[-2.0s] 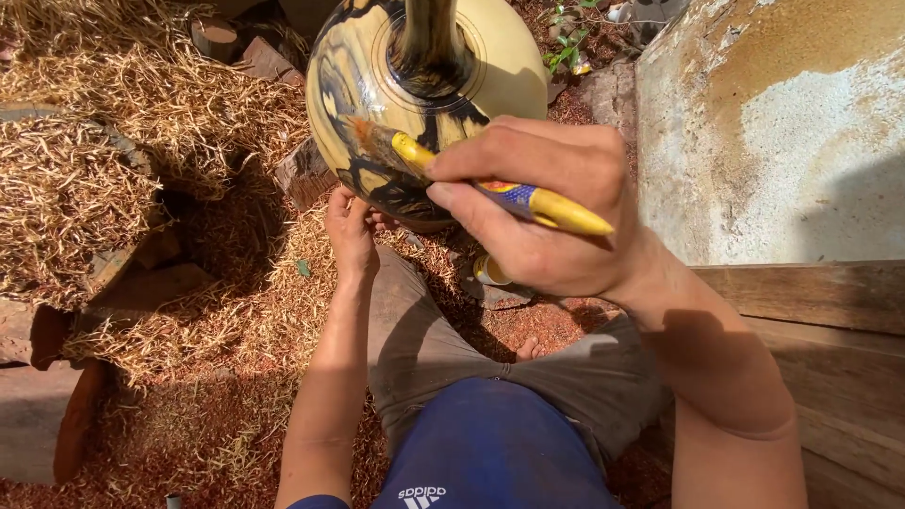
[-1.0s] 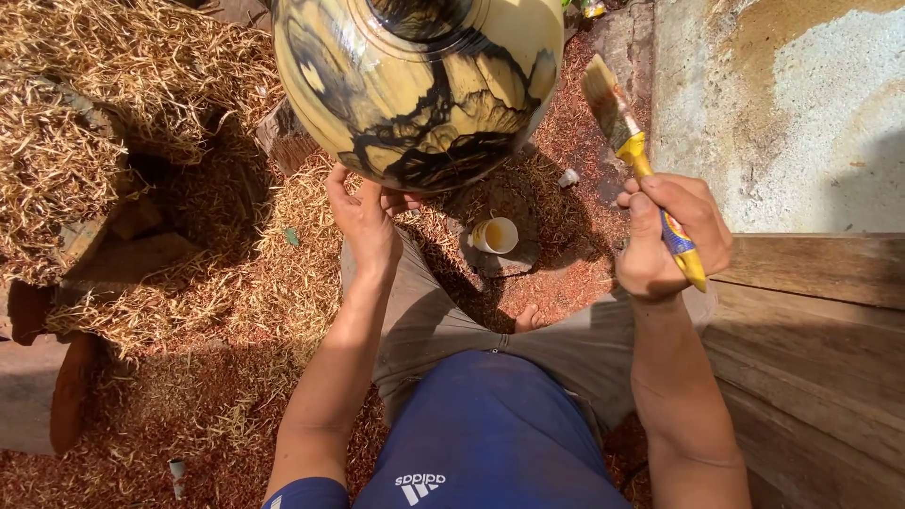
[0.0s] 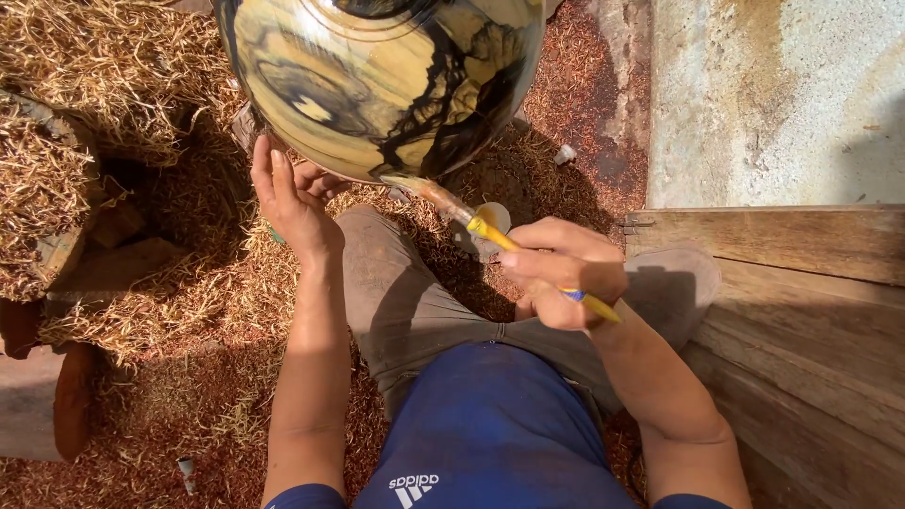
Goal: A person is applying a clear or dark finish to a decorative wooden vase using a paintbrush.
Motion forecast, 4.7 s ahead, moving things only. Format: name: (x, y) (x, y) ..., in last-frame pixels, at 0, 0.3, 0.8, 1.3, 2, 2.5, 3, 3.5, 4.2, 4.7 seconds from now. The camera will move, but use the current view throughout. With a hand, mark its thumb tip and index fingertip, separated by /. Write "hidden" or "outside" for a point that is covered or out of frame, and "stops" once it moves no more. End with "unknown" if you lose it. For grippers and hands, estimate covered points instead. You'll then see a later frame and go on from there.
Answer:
yellow-handled paintbrush: (498, 238) (598, 120) (591, 135) (516, 184) (584, 79) (560, 125) (551, 221) (506, 227) (626, 197) outside
cream and black wooden vase: (382, 64) (349, 68) (324, 73) (294, 72) (303, 48) outside (420, 56) outside stops
round reddish-brown turntable: (375, 174) (390, 168) (413, 159) (393, 143) (373, 162) (366, 99) (376, 118) (373, 122) (372, 104) (363, 81)
left hand: (279, 156)/(265, 134) (259, 148)/(281, 141) (248, 146)/(255, 127) (218, 146)/(234, 122) (243, 150)/(258, 135) (378, 168)/(378, 167) (314, 159)/(321, 162) (250, 221)/(266, 216) (278, 168)/(297, 169) (307, 151)/(293, 144)
right hand: (512, 265)/(512, 258) (598, 162)/(603, 148) (579, 175)/(586, 166) (516, 212)/(523, 202) (593, 115)/(595, 105) (570, 148)/(567, 142) (550, 223)/(552, 217) (499, 228)/(498, 224) (632, 193)/(626, 189) outside

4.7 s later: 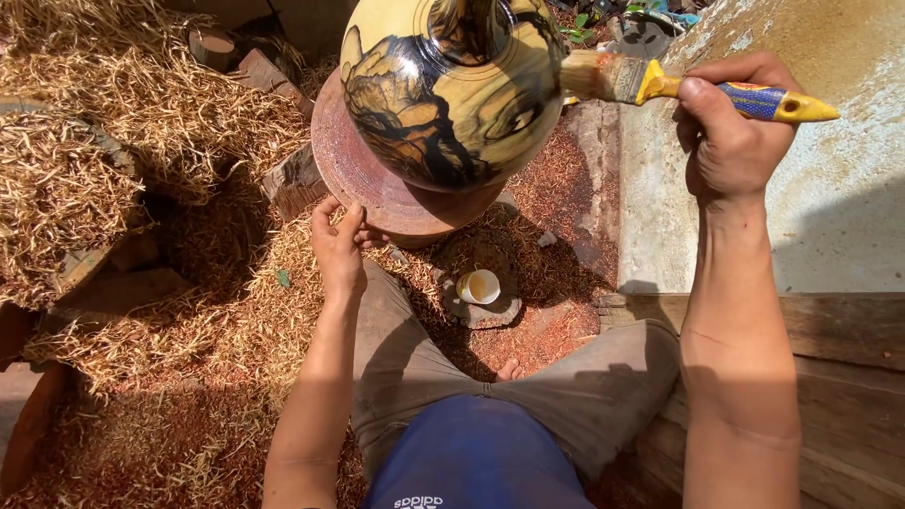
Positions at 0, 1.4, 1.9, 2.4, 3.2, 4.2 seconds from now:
yellow-handled paintbrush: (690, 91) (579, 98) (459, 168) (664, 119) (534, 205) (538, 215)
cream and black wooden vase: (452, 79) (452, 79) (452, 79) (439, 95) (422, 118) (404, 119)
round reddish-brown turntable: (410, 158) (408, 155) (399, 158) (399, 164) (370, 191) (368, 201)
left hand: (356, 206)/(344, 199) (354, 202)/(345, 197) (352, 206)/(342, 199) (344, 204)/(337, 200) (322, 203)/(290, 172) (306, 199)/(281, 164)
right hand: (680, 85)/(696, 81) (572, 98)/(569, 91) (452, 163)/(446, 156) (654, 127)/(655, 122) (528, 225)/(530, 215) (537, 234)/(541, 223)

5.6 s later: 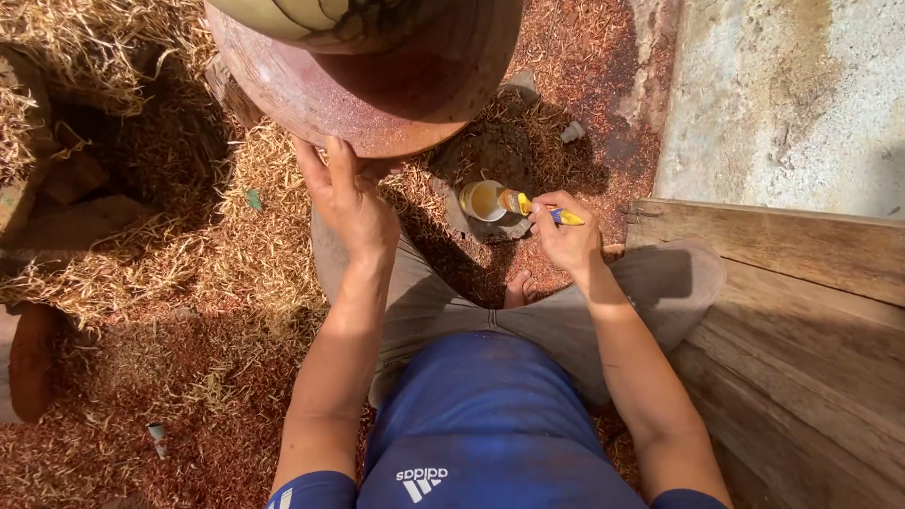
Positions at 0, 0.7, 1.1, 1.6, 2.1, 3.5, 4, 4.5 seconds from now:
yellow-handled paintbrush: (534, 209) (513, 198) (572, 193) outside (302, 120) (411, 114) outside (479, 65)
cream and black wooden vase: (339, 17) outside stops
round reddish-brown turntable: (365, 64) (359, 46) (359, 46) (344, 2) outside (339, 20) (340, 17) (348, 28)
left hand: (328, 142)/(291, 113) (291, 186)/(268, 166) (290, 190)/(269, 178) (282, 89)/(268, 68) (299, 93)/(273, 57) (249, 82)/(246, 50) (224, 82)/(221, 47) (209, 79)/(211, 32)
right hand: (537, 206)/(533, 204) (511, 197)/(510, 194) (594, 176)/(586, 183) outside (322, 152)/(295, 123) (414, 144)/(408, 134) (587, 6)/outside (484, 97)/(480, 90)

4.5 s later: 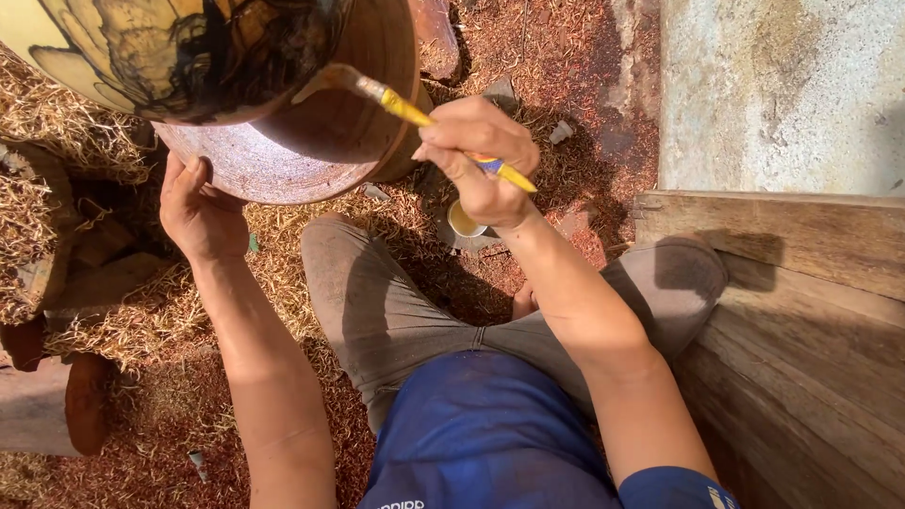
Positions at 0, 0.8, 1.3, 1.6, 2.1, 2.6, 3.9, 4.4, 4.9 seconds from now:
yellow-handled paintbrush: (421, 119) (506, 230) (504, 216) (514, 219) (384, 154) (315, 110) (545, 46) (419, 102) (346, 230)
round reddish-brown turntable: (283, 113) (308, 143) (332, 139) (326, 114) (311, 86) (303, 83) (281, 105) (281, 102) (298, 93)
left hand: (191, 159)/(191, 115) (201, 169)/(229, 171) (231, 163)/(238, 134) (238, 156)/(238, 129) (227, 144)/(233, 118) (243, 153)/(244, 133) (209, 167)/(216, 156) (195, 157)/(205, 143) (209, 152)/(217, 136)
right hand: (432, 147)/(425, 143) (503, 234)/(505, 224) (498, 222)/(499, 217) (515, 218)/(513, 214) (421, 179)/(432, 164) (326, 158)/(293, 128) (502, 47)/(497, 29) (436, 135)/(429, 127) (383, 248)/(354, 242)

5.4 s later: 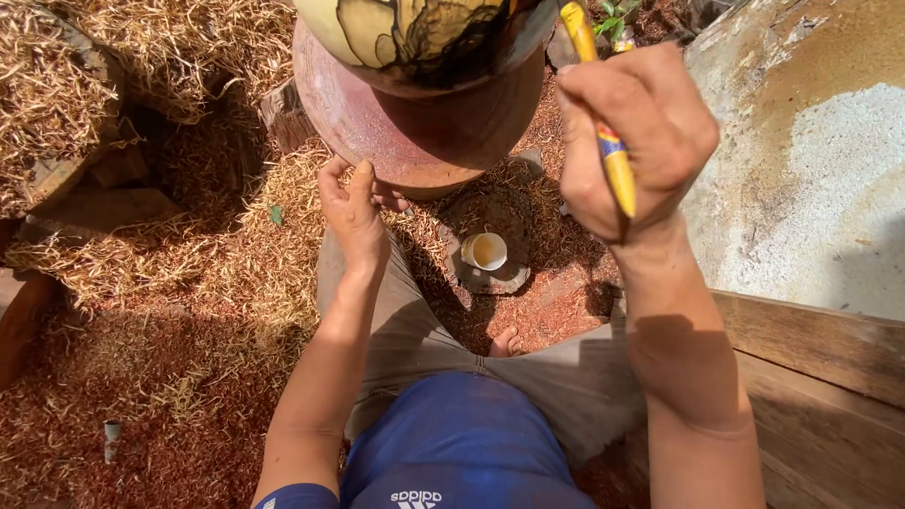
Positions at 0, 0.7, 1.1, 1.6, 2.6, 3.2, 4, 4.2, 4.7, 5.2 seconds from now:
yellow-handled paintbrush: (590, 71) (510, 138) (582, 120) (526, 157) (507, 251) (540, 257) outside outside (596, 71) (335, 210)
cream and black wooden vase: (424, 35) (397, 53) (388, 65) (400, 76) outside stops
round reddish-brown turntable: (419, 99) (419, 91) (407, 104) (419, 126) (433, 133) (443, 115) (419, 100) (423, 104) (423, 116) (430, 118)
left hand: (364, 165)/(356, 161) (333, 118)/(331, 115) (347, 146)/(337, 143) (376, 171)/(377, 179) (320, 169)/(328, 178) (318, 134)/(345, 133) (340, 130)/(315, 105) (347, 133)/(317, 109) (346, 138)/(318, 111) (342, 149)/(339, 128)
right hand: (574, 91)/(569, 83) (503, 164)/(503, 154) (567, 141)/(567, 132) (525, 186)/(532, 173) (501, 252)/(502, 248) (540, 252)/(541, 250) outside outside (584, 72)/(590, 71) (365, 242)/(347, 230)

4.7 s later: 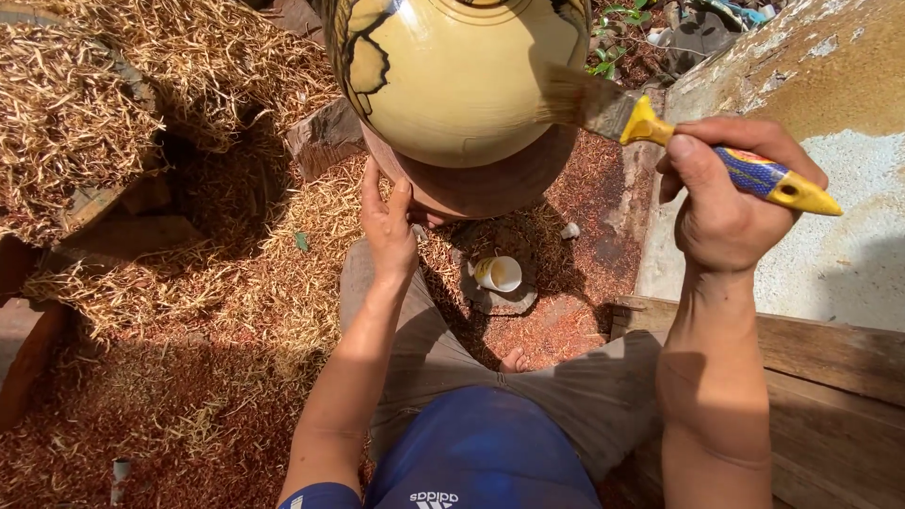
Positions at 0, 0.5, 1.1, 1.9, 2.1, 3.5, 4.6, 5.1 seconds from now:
yellow-handled paintbrush: (682, 141) (431, 251) (437, 276) (446, 271) (683, 198) (694, 109) (470, 273) (456, 261)
cream and black wooden vase: (457, 68) (457, 68) (457, 68) (457, 68) (457, 68) (449, 123) (418, 137) (339, 145)
round reddish-brown turntable: (470, 163) (476, 165) (475, 170) (456, 168) (447, 171) (464, 189) (450, 175) (418, 178)
left hand: (403, 181)/(372, 155) (398, 191)/(390, 170) (400, 190)/(374, 158) (370, 191)/(352, 155) (367, 179)/(352, 148) (413, 201)/(388, 167) (359, 183)/(367, 185) (284, 197)/(286, 191)
right hand: (671, 142)/(675, 141) (451, 280)/(448, 270) (448, 294)/(441, 286) (457, 295)/(459, 285) (642, 184)/(647, 178) (701, 116)/(704, 110) (491, 281)/(491, 278) (470, 283)/(477, 274)

